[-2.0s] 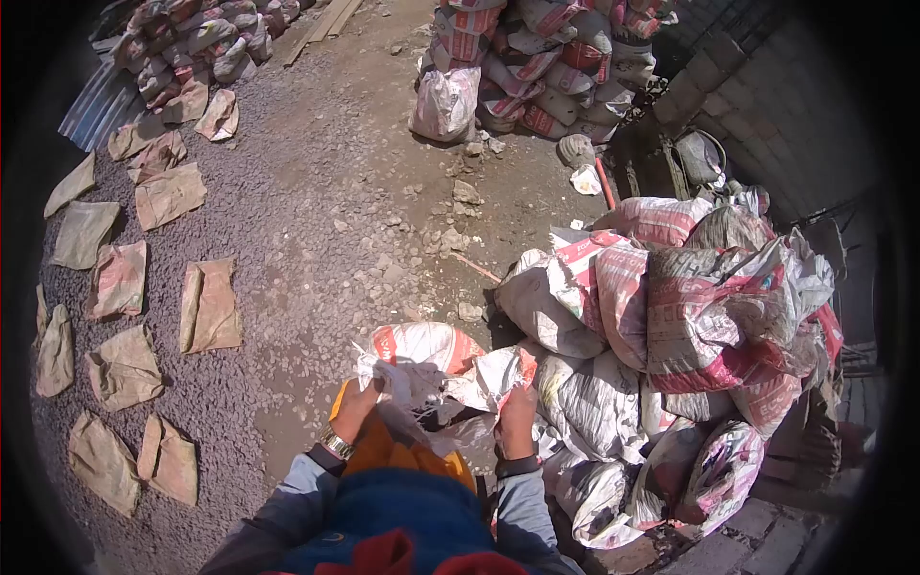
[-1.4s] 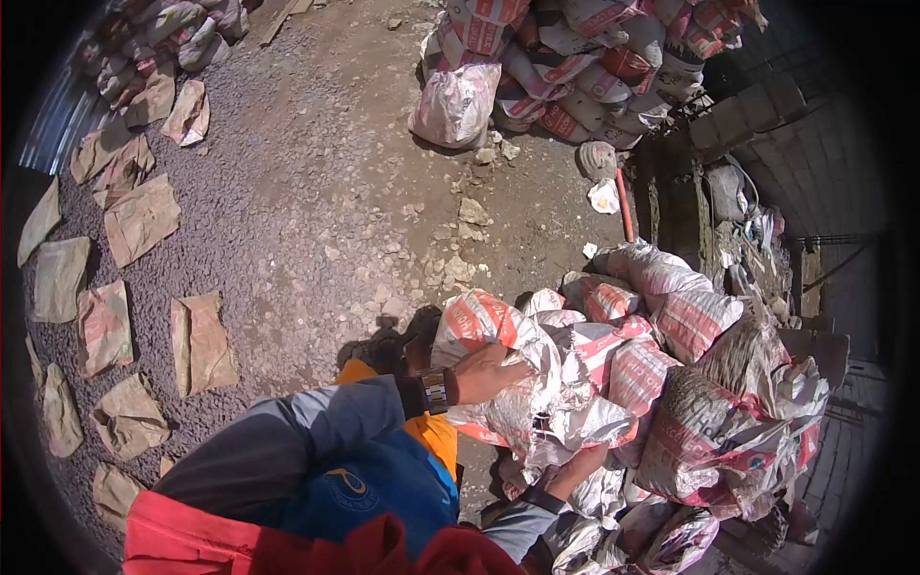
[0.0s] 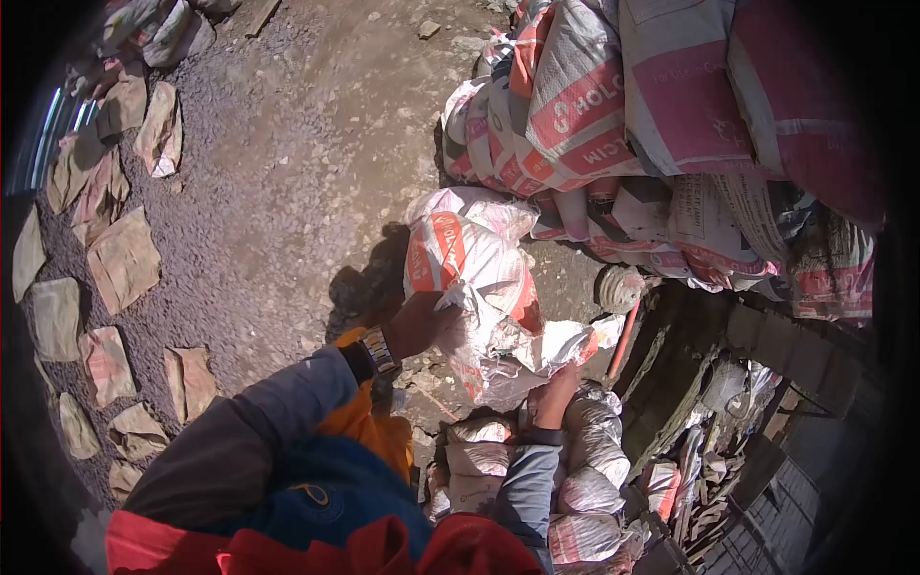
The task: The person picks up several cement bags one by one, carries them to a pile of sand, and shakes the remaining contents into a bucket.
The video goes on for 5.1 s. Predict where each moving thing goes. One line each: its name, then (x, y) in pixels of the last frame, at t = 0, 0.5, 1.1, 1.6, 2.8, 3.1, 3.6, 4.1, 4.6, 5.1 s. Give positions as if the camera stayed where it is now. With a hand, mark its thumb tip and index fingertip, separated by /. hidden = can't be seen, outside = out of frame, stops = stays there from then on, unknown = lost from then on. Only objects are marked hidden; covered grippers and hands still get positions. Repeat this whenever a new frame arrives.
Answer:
white and orange Holcim cement bag: (477, 299) (478, 216) (487, 226) (475, 225) (469, 237) stops
left hand: (458, 304)/(454, 313) (430, 187)/(433, 195) (441, 190)/(450, 198) (433, 175)/(422, 187) (319, 362)/(319, 344) (350, 522)/(366, 513) (320, 427)/(324, 416) (396, 508)/(404, 505) (367, 547)/(373, 543) (351, 562)/(353, 560)
right hand: (564, 360)/(555, 348) (542, 219)/(529, 217) (557, 217)/(548, 219) (546, 217)/(551, 220) (350, 482)/(351, 478) (320, 512)/(322, 505) (258, 495)/(258, 493) (261, 523)/(260, 519) (250, 509)/(246, 505) (279, 572)/(277, 568)

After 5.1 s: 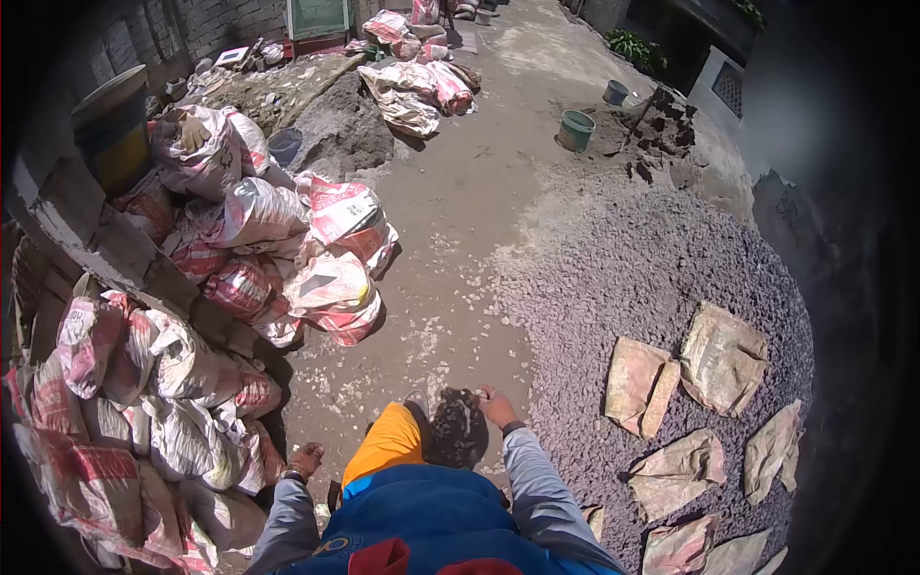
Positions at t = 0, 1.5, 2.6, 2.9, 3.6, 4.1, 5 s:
white and pink Build Local cement bag: (342, 211) (342, 211) (337, 210) (333, 197) (317, 166) (323, 164) (346, 200)
left hand: (324, 451)/(324, 445) (344, 203)/(341, 210) (373, 240)/(369, 252) (340, 214)/(329, 225) (350, 169)/(340, 174) (326, 176)/(309, 190) (371, 235)/(361, 244)
right hand: (475, 395)/(483, 384) (392, 165)/(389, 166) (323, 204)/(310, 211) (325, 174)/(321, 178) (323, 141)/(320, 142) (351, 153)/(333, 146) (346, 168)/(338, 171)

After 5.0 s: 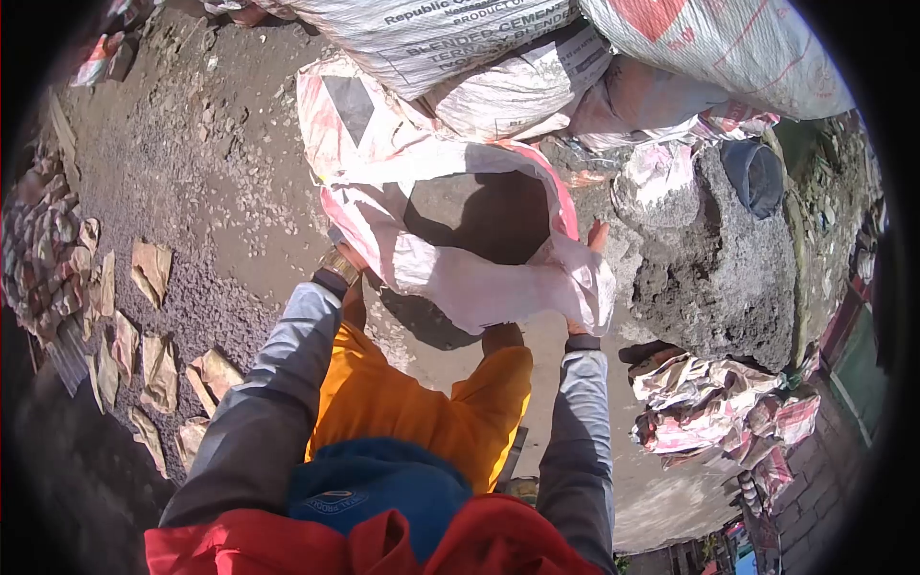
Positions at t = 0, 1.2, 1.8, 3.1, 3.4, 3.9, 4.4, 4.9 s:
white and pink Build Local cement bag: (467, 237) (361, 239) (52, 313) hidden hidden hidden hidden hidden
left hand: (387, 245)/(383, 218) (323, 235)/(336, 232) (60, 341)/(63, 325) unknown
right hand: (564, 276)/(574, 251) (452, 276)/(450, 265) (60, 287)/(63, 265) unknown

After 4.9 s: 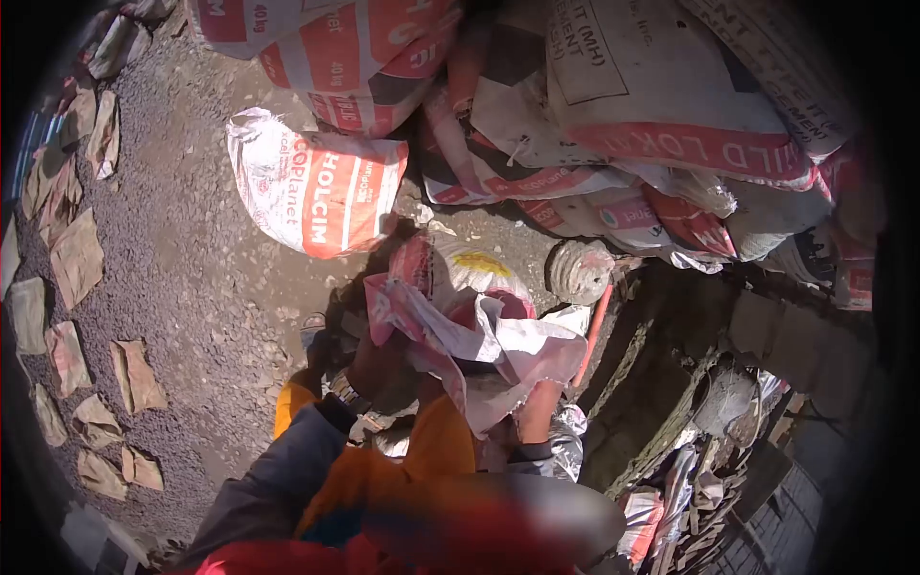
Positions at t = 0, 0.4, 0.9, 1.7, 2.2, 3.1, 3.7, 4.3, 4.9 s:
white and pink Build Local cement bag: (471, 323) (449, 231) (447, 232) (456, 238) stops
left hand: (411, 328)/(409, 308) (415, 228)/(413, 230) (414, 232)/(409, 225) (383, 283)/(370, 270) (169, 327)/(168, 304) (138, 412)/(141, 392) (173, 489)/(182, 483) (132, 405)/(139, 407) (215, 549)/(220, 546)
right hand: (531, 361)/(525, 358) (498, 220)/(491, 227) (494, 213)/(487, 226) (501, 311)/(521, 300) (366, 529)/(369, 524) (250, 523)/(250, 522) (165, 499)/(166, 496) (158, 498)/(159, 494) (165, 521)/(165, 518)

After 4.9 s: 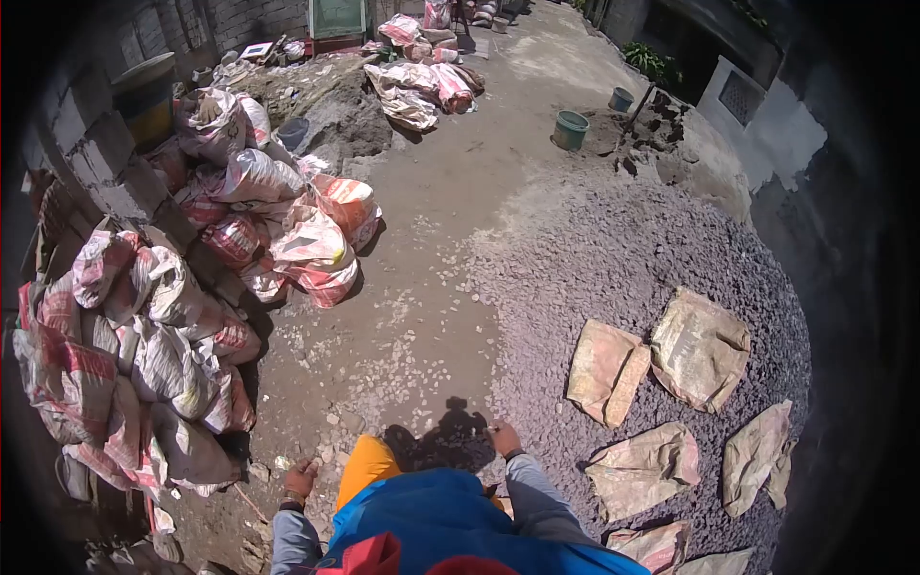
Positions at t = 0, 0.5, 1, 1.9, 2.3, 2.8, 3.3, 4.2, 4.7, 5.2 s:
white and orange ECOPlanet cement bag: (348, 208) (348, 208) (348, 208) (348, 208) (348, 208) (345, 207) (332, 192) (335, 191) (352, 206) (345, 198)
left hand: (315, 461)/(314, 458) (305, 389)/(306, 385) (319, 302)/(316, 306) (342, 296)/(342, 305) (319, 198)/(309, 208) (322, 191)/(311, 202) (311, 191)/(307, 195) (323, 174)/(312, 179) (345, 198)/(346, 202) (326, 199)/(328, 202)
right hand: (484, 428)/(491, 421) (494, 416)/(503, 414) (481, 307)/(486, 304) (371, 177)/(368, 172) (355, 165)/(355, 158) (336, 202)/(328, 195) (361, 157)/(357, 158) (341, 175)/(333, 172) (371, 164)/(367, 173) (358, 169)/(359, 170)

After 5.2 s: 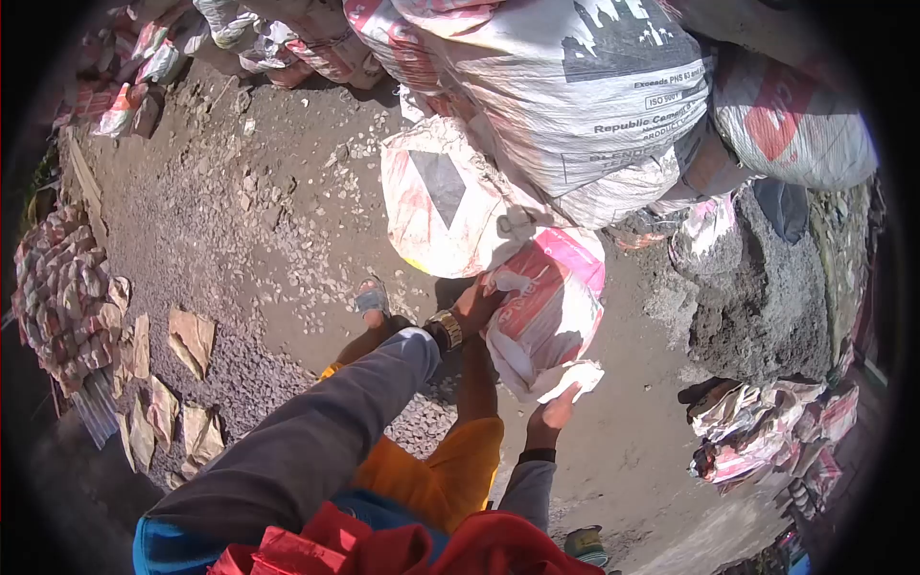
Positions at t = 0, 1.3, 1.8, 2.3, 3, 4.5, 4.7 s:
white and orange ECOPlanet cement bag: (546, 309) (101, 221) (88, 125) (83, 127) (84, 109) (116, 26) (126, 17)
left hand: (508, 290)/(510, 288) (48, 254)/(51, 246) (47, 162)/(52, 155) (59, 162)/(62, 158) (62, 142)/(66, 138) (98, 45)/(101, 45) (108, 36)/(110, 38)
right hand: (556, 389)/(570, 379) (100, 197)/(107, 182) (87, 84)/(94, 81) (77, 98)/(85, 98) (80, 83)/(86, 82) unknown

